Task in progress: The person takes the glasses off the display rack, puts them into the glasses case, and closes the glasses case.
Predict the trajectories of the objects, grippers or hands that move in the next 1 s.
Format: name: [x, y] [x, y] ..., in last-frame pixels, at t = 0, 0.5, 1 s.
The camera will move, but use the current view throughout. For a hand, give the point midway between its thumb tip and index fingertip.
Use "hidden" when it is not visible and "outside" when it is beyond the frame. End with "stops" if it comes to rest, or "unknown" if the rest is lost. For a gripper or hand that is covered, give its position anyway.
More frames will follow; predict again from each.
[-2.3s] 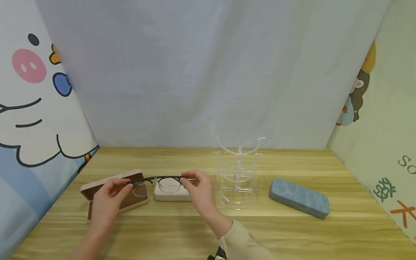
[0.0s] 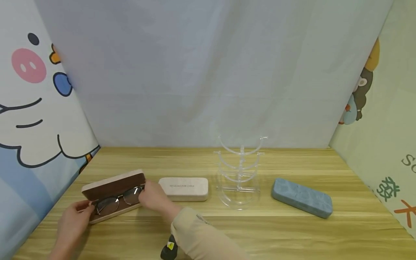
left hand: [95, 197] [94, 188] [96, 190]
right hand: [146, 187] [146, 177] [142, 178]

